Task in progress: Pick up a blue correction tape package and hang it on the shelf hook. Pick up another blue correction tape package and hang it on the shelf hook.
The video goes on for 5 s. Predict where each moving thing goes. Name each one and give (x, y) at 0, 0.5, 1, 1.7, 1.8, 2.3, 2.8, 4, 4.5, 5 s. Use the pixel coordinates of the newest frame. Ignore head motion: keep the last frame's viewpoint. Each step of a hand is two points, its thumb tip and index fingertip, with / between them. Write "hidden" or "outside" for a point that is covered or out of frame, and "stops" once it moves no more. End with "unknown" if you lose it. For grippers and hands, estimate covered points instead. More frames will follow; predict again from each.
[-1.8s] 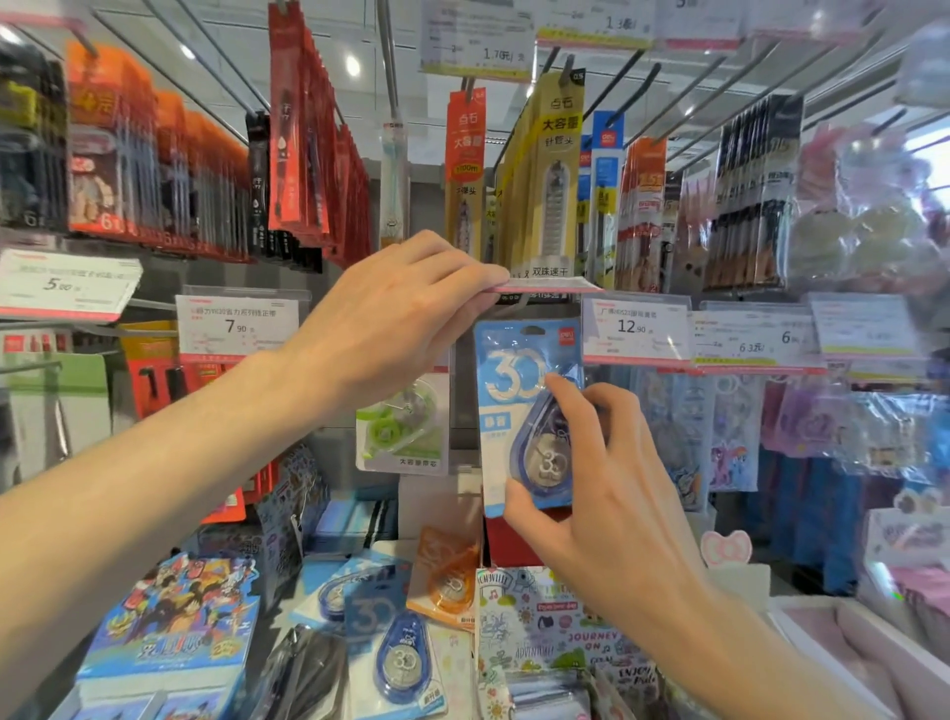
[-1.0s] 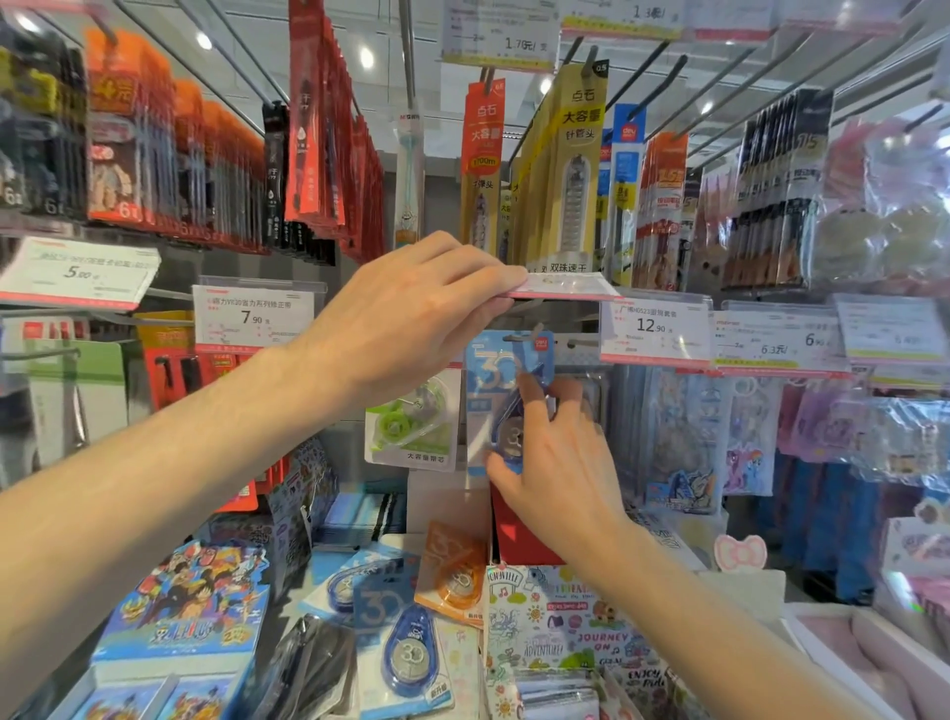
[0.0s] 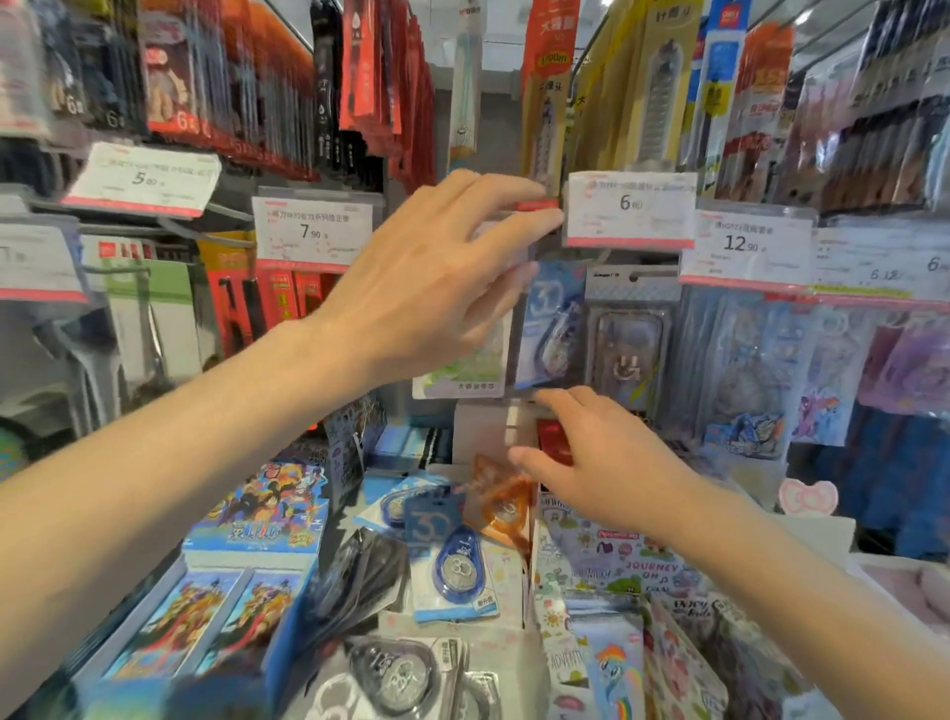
blue correction tape package: (450, 558) (450, 558) (448, 564) (414, 529) (404, 514) (403, 484) (500, 410) (607, 353) (602, 337) (592, 341)
white 6.00 price tag: (631, 209) (631, 209) (631, 209) (631, 209) (631, 209) (631, 209) (631, 209) (637, 188) stops
left hand: (523, 254)/(538, 209) (387, 487)/(393, 464) (412, 513)/(402, 508) (377, 497)/(383, 490) (364, 486)/(370, 476) (363, 444)/(368, 438) (414, 373)/(412, 335) (569, 177)/(565, 174) (570, 181)/(566, 177) (571, 188)/(567, 175)
right hand: (510, 446)/(534, 388) (449, 518)/(465, 503) (458, 526)/(469, 525) (406, 524)/(426, 502) (386, 524)/(410, 485) (388, 510)/(399, 434) (498, 445)/(505, 362) (594, 414)/(629, 331) (580, 392)/(623, 308) (571, 399)/(609, 320)

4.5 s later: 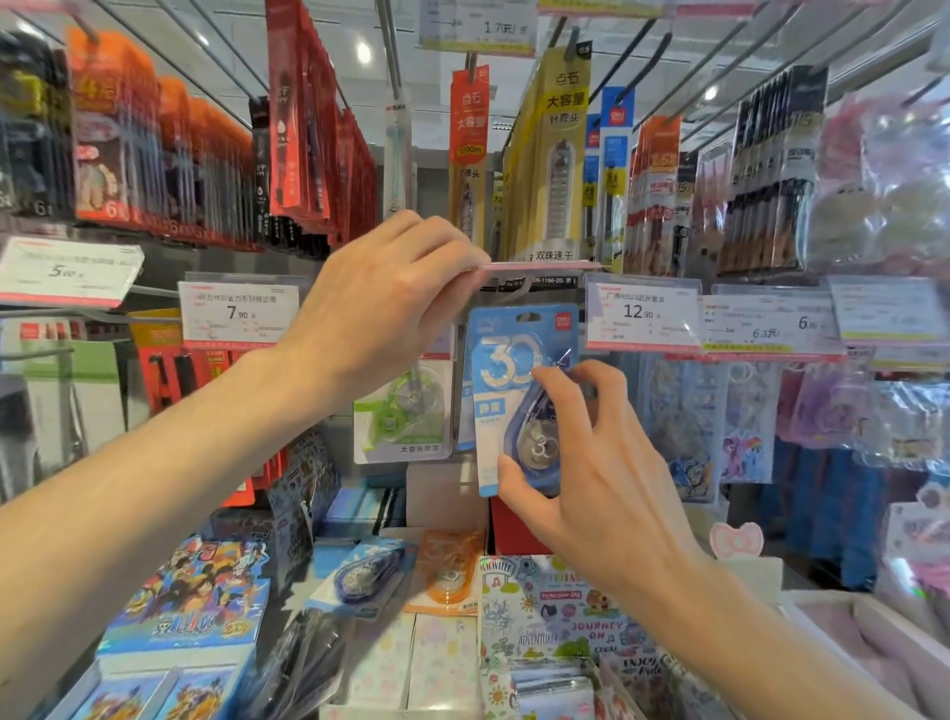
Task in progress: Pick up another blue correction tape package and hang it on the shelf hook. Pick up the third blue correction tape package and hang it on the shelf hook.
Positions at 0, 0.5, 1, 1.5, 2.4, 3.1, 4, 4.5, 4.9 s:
blue correction tape package: (524, 401) (515, 404) (499, 395) (489, 389) (465, 387) stops
blue correction tape package: (361, 576) (361, 576) (361, 576) (361, 576) (361, 576) (336, 593) (342, 569) (342, 567) (340, 554)
left hand: (476, 266)/(476, 260) (477, 272)/(477, 258) (479, 276)/(480, 259) (475, 281)/(479, 255) (372, 442)/(377, 411) (237, 686)/(247, 666) (274, 555)/(291, 563) (317, 515)/(318, 531) (307, 498)/(314, 518)
right hand: (503, 457)/(539, 374) (498, 464)/(529, 384) (480, 432)/(510, 369) (472, 422)/(500, 359) (388, 582)/(398, 563) (355, 591)/(346, 581) (387, 587)/(321, 576) (392, 603)/(332, 555) (315, 563)/(360, 481)

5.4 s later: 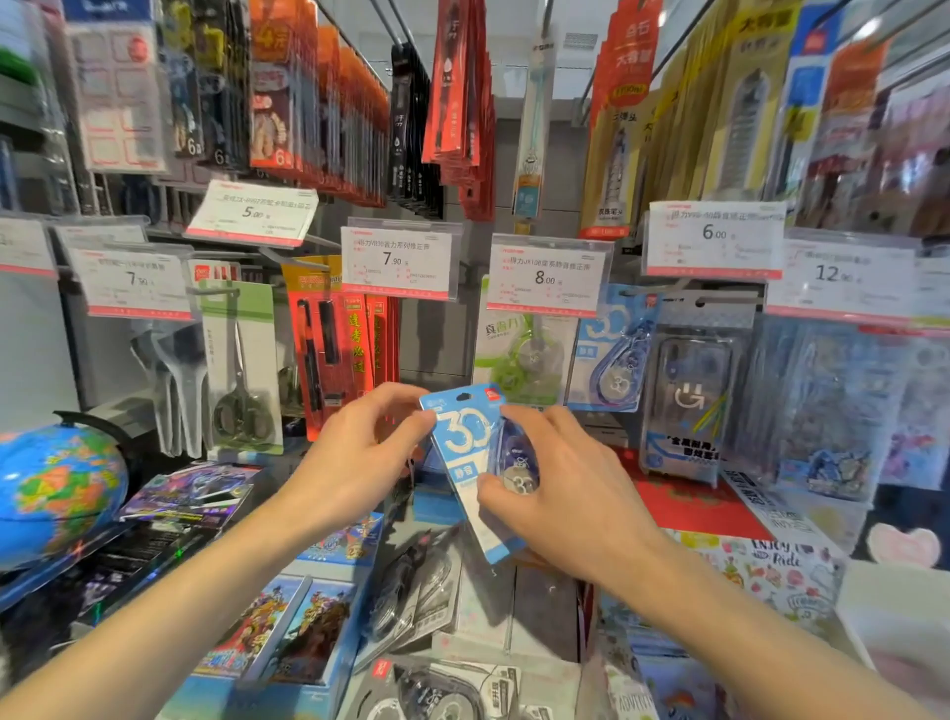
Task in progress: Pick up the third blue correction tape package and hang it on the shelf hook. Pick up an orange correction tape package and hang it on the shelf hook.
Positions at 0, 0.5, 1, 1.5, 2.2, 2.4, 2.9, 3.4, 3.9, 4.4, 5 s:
blue correction tape package: (484, 469) (599, 439) (661, 413) (677, 379) (667, 363) (656, 366) (622, 350) (613, 349) stops
left hand: (427, 409)/(435, 400) (526, 364)/(529, 320) (636, 289)/(646, 217) (662, 228)/(651, 217) (658, 226)/(652, 216) (658, 226)/(652, 216) (656, 234)/(653, 219) (655, 239)/(650, 223) (596, 309)/(602, 277) (436, 543)/(434, 520) (393, 594)/(395, 563)
right hand: (482, 474)/(498, 396) (593, 458)/(628, 380) (649, 439)/(704, 355) (656, 411)/(732, 328) (647, 387)/(728, 309) (639, 384)/(713, 319) (604, 364)/(672, 319) (604, 373)/(669, 328) (565, 491)/(580, 492) (530, 519)/(529, 515) (544, 543)/(536, 543)

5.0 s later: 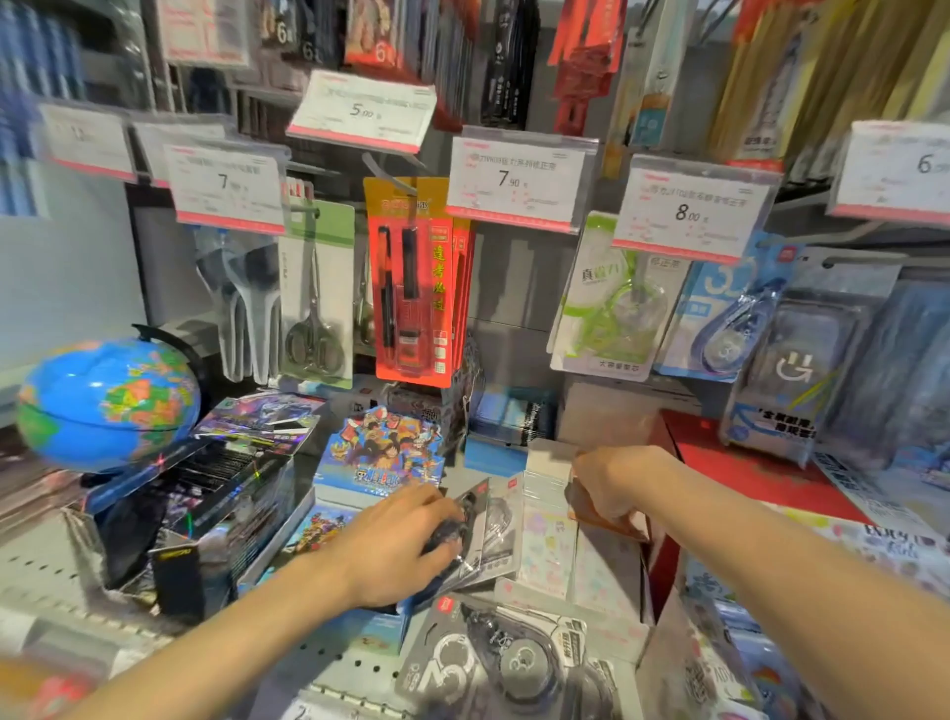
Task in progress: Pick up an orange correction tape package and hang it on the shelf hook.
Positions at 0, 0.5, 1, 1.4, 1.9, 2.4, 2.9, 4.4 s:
orange correction tape package: (601, 508) (576, 485) (558, 461) (548, 463) (542, 441) (581, 446) (668, 445) (830, 332)
white 6.00 price tag: (901, 174) (901, 174) (901, 174) (901, 174) (901, 174) (901, 174) (901, 174) (931, 159)
left hand: (460, 536)/(460, 507) (464, 519)/(465, 486) (510, 408)/(514, 433) (520, 412)/(524, 434) (517, 388)/(521, 414) (542, 361)/(534, 385) (611, 299)/(583, 273) (867, 170)/(844, 143)
right hand: (614, 503)/(602, 502) (596, 495)/(577, 488) (597, 501)/(545, 456) (599, 487)/(557, 426) (544, 452)/(569, 387) (596, 446)/(597, 382) (701, 457)/(695, 378) (813, 360)/(947, 274)

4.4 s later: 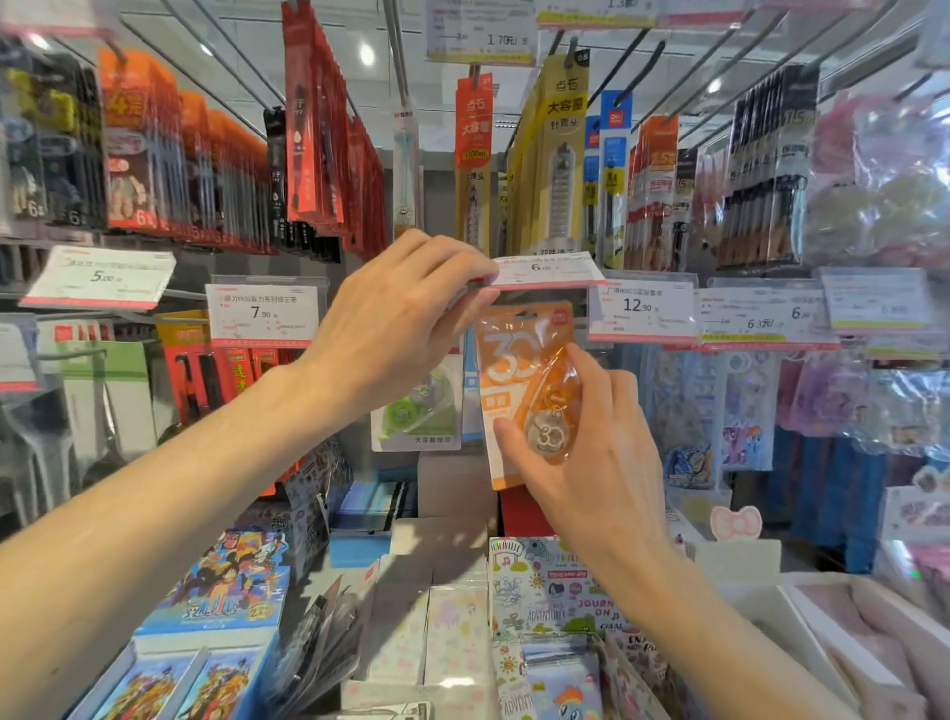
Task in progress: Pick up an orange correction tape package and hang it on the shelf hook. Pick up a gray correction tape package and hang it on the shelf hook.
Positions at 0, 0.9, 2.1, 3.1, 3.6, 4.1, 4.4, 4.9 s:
orange correction tape package: (528, 393) (507, 384) (500, 392) stops
gray correction tape package: (319, 641) (319, 641) (319, 641) (331, 639) (354, 646) (349, 569) (339, 585) (319, 571)
left hand: (487, 288)/(483, 268) (486, 302)/(483, 273) (395, 664)/(393, 613) (87, 623)/(116, 564) (125, 599)/(136, 559) (222, 524)/(235, 490) (233, 528)/(247, 511) (234, 513)/(245, 493)
right hand: (504, 420)/(574, 344) (483, 405)/(545, 350) (549, 676)/(541, 644) (246, 639)/(278, 608) (329, 642)/(326, 627) (336, 578)/(319, 549) (324, 592)/(312, 562) (208, 584)/(277, 502)

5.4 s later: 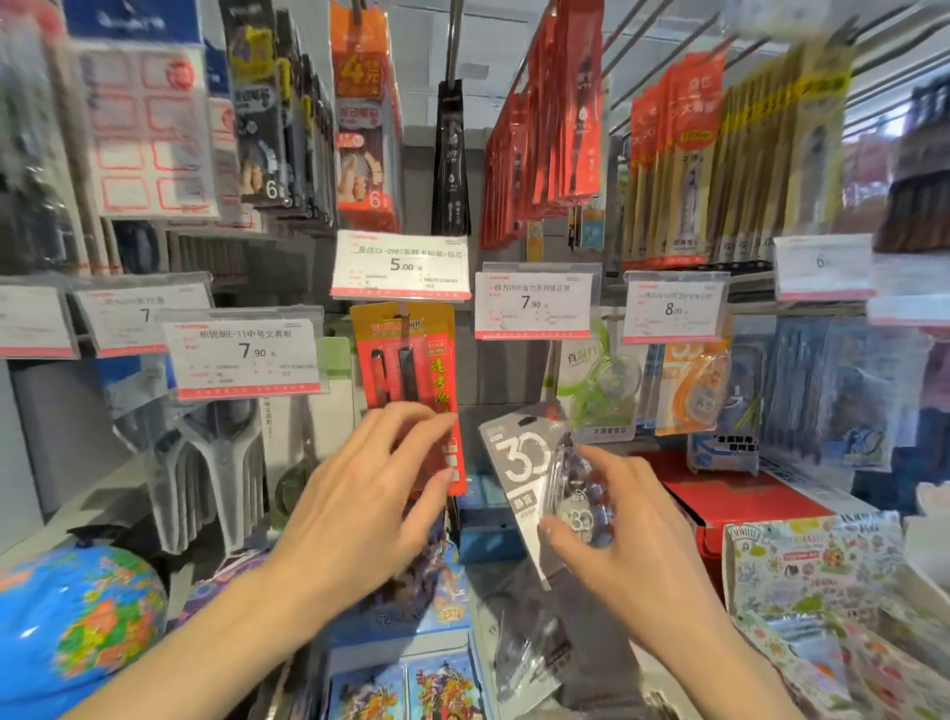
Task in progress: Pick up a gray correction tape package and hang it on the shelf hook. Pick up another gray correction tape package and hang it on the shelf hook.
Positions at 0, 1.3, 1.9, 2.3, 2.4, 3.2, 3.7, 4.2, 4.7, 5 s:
gray correction tape package: (546, 490) (575, 418) (544, 384) (533, 374) (532, 376) (499, 364) (496, 363) (503, 387) stops
white 7.90 price tag: (534, 303) (549, 294) (554, 271) (557, 272) (558, 272) (560, 275) (559, 277) (534, 301) stops
left hand: (449, 470)/(453, 414) (501, 308)/(488, 281) (504, 277)/(502, 263) (502, 275)/(498, 265) (503, 276)/(500, 263) (504, 278)/(503, 262) (501, 283)/(502, 266) (489, 372)/(495, 335) outside/(523, 688) outside/(515, 709)
right hand: (547, 521)/(576, 438) (560, 454)/(613, 374) (526, 414)/(580, 339) (516, 402)/(565, 349) (512, 402)/(562, 354) (486, 394)/(538, 343) (488, 392)/(535, 343) (506, 526)/(521, 508) outside/(597, 699) outside/(591, 703)

